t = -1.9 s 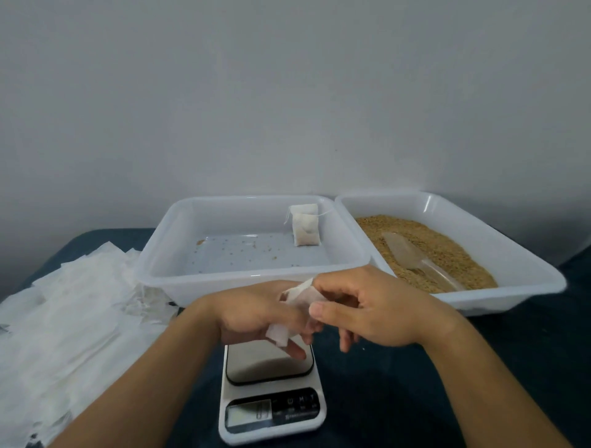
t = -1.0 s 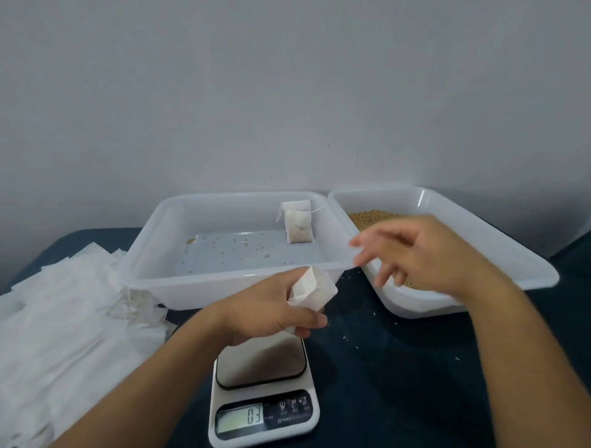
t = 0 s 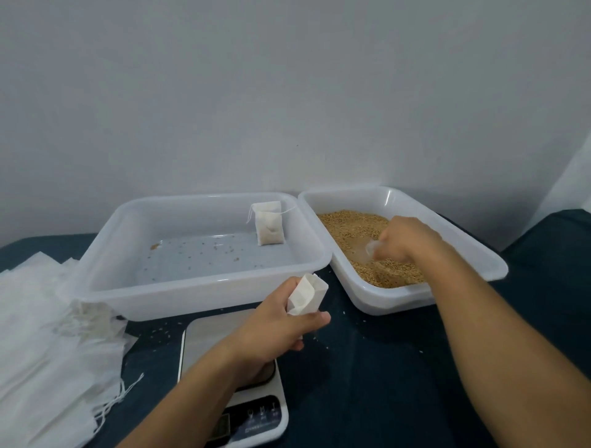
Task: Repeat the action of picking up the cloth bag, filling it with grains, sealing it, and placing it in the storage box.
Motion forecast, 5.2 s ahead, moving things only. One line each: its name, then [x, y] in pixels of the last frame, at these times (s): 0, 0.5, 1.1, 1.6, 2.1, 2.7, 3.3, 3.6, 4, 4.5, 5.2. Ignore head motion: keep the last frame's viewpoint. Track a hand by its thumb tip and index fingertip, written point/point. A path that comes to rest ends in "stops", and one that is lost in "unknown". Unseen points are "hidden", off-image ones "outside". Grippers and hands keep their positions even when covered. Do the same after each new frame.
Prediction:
white cloth drawstring bag: [306, 297] [296, 289] [270, 290] [276, 299] [278, 297] [294, 298] [281, 289] [268, 285] [268, 288] [243, 287] [231, 299]
clear plastic scoop: [369, 249] [367, 220] [344, 268] [329, 273] [328, 266] [386, 259] [371, 226] [346, 264] [312, 259] [335, 208] [239, 218]
left hand: [331, 308]/[322, 286] [318, 302]/[313, 290] [287, 299]/[279, 287] [292, 311]/[283, 294] [293, 309]/[284, 296] [320, 312]/[312, 303] [299, 298]/[292, 290] [283, 294]/[277, 285] [283, 300]/[278, 288] [268, 296]/[276, 278] [221, 287]/[234, 286]
right hand: [370, 250]/[390, 254] [378, 231]/[392, 253] [375, 282]/[364, 264] [349, 281]/[348, 260] [353, 273]/[355, 250] [398, 264]/[414, 254] [386, 243]/[401, 251] [384, 274]/[374, 256] [339, 259]/[333, 236] [352, 243]/[364, 237] [234, 278]/[255, 271]

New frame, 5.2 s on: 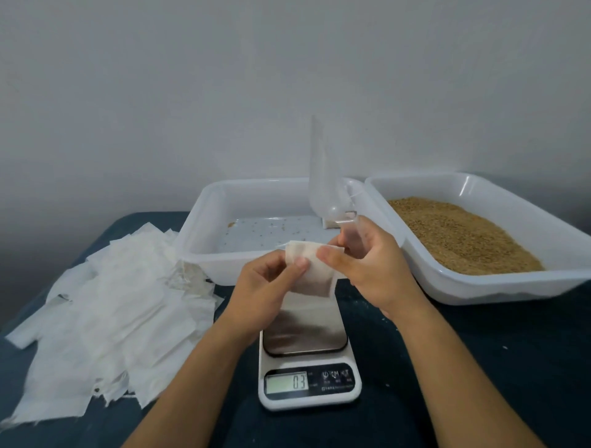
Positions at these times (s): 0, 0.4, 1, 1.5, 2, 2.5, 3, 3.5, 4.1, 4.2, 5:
white cloth drawstring bag: [312, 268] [315, 267] [313, 257] [304, 264] [307, 272] [308, 274] [318, 282] [338, 277] [380, 282] [384, 283] [326, 262]
clear plastic scoop: [329, 189] [335, 196] [348, 191] [331, 199] [305, 202] [299, 203] [287, 216] [376, 171] [444, 242] [440, 241] [421, 219]
left hand: [304, 256]/[312, 258] [306, 262]/[316, 257] [325, 283]/[326, 267] [317, 272]/[306, 282] [320, 277]/[305, 293] [318, 280]/[303, 295] [340, 297]/[339, 268] [364, 296]/[359, 287] [397, 298]/[380, 287] [399, 300]/[384, 290] [340, 273]/[332, 263]
right hand: [317, 248]/[335, 244] [324, 245]/[341, 246] [324, 250]/[340, 247] [324, 260]/[337, 238] [321, 255]/[349, 250] [316, 258]/[338, 248] [321, 264]/[330, 256] [393, 219]/[400, 210] [456, 243]/[476, 242] [449, 246]/[469, 244] [452, 235]/[451, 239]

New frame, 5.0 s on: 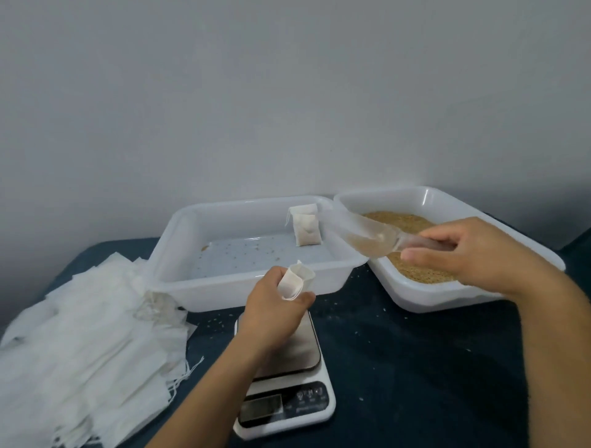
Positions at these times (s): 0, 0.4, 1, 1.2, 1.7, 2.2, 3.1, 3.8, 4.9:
white cloth drawstring bag: [295, 282] [274, 298] [276, 300] [274, 301] [260, 286] [261, 304] [276, 301] [253, 289] [278, 324]
clear plastic scoop: [374, 237] [329, 279] [315, 277] [318, 273] [346, 245] [391, 247] stops
left hand: [309, 292]/[300, 283] [288, 305]/[276, 296] [289, 306]/[278, 294] [288, 306]/[275, 296] [284, 293]/[278, 284] [268, 285]/[300, 278] [263, 300]/[270, 297] [237, 289]/[243, 294] [240, 314]/[246, 304]
right hand: [401, 251]/[405, 253] [358, 286]/[364, 275] [342, 283]/[357, 267] [349, 283]/[356, 265] [373, 266]/[382, 262] [394, 257]/[407, 257] [269, 293]/[278, 280] [283, 302]/[278, 317] [303, 284]/[303, 285]

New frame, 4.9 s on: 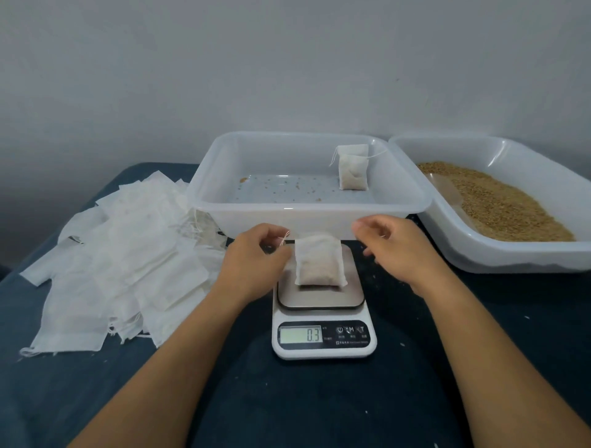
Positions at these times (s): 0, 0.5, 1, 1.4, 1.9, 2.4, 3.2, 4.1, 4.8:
white cloth drawstring bag: [319, 260] [319, 260] [319, 260] [320, 252] [363, 159] [420, 148] [458, 148] [451, 146] [447, 140]
left hand: [283, 245]/[290, 235] [268, 249]/[275, 248] [269, 248]/[276, 246] [276, 226]/[280, 229] [373, 177]/[381, 177] [412, 157]/[417, 153] [463, 146]/[460, 142] [448, 150]/[447, 141] [443, 145]/[442, 137]
right hand: [353, 223]/[352, 225] [354, 238]/[350, 245] [351, 223]/[340, 237] [327, 234]/[333, 234] [389, 139]/[393, 143] [451, 126]/[442, 141] [490, 139]/[474, 160] [495, 134]/[483, 165] [499, 126]/[479, 156]

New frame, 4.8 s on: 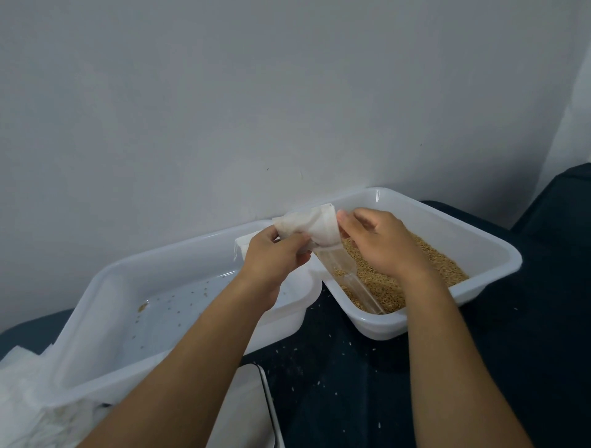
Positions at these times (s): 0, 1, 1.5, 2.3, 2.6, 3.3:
white cloth drawstring bag: [308, 229] [244, 299] [220, 343] [231, 386] [235, 382] [247, 271]
left hand: [307, 235]/[305, 226] [213, 298]/[215, 303] [188, 341]/[190, 343] outside outside [164, 390]/[168, 398]
right hand: [341, 211]/[340, 235] [227, 289]/[224, 286] [196, 348]/[190, 309] [222, 384]/[203, 365] [232, 368]/[220, 353] [232, 353]/[242, 376]

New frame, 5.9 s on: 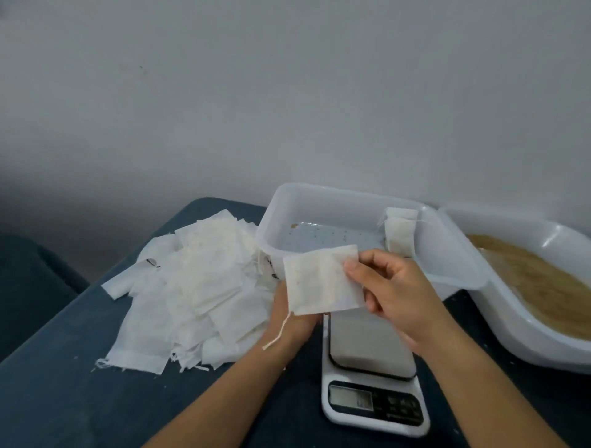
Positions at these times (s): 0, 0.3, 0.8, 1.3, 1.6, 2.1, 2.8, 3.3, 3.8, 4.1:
white cloth drawstring bag: [322, 280] [370, 297] [364, 301] [362, 301] [356, 301] [356, 293] [354, 320] [386, 320] [447, 310] [468, 322]
left hand: [322, 287]/[333, 298] [350, 282]/[354, 282] [360, 309]/[369, 301] [370, 301]/[382, 291] [367, 300]/[371, 295] [340, 298]/[347, 279] [361, 301]/[353, 284] [411, 347]/[418, 337] [476, 344]/[467, 324] [502, 360]/[484, 331]
right hand: [346, 261]/[340, 265] [391, 283]/[389, 292] [354, 304]/[366, 303] [369, 296]/[370, 302] [372, 298]/[374, 308] [367, 301]/[375, 286] [361, 323]/[358, 320] [406, 305]/[405, 313] [510, 236]/[497, 244] [521, 301]/[533, 310]

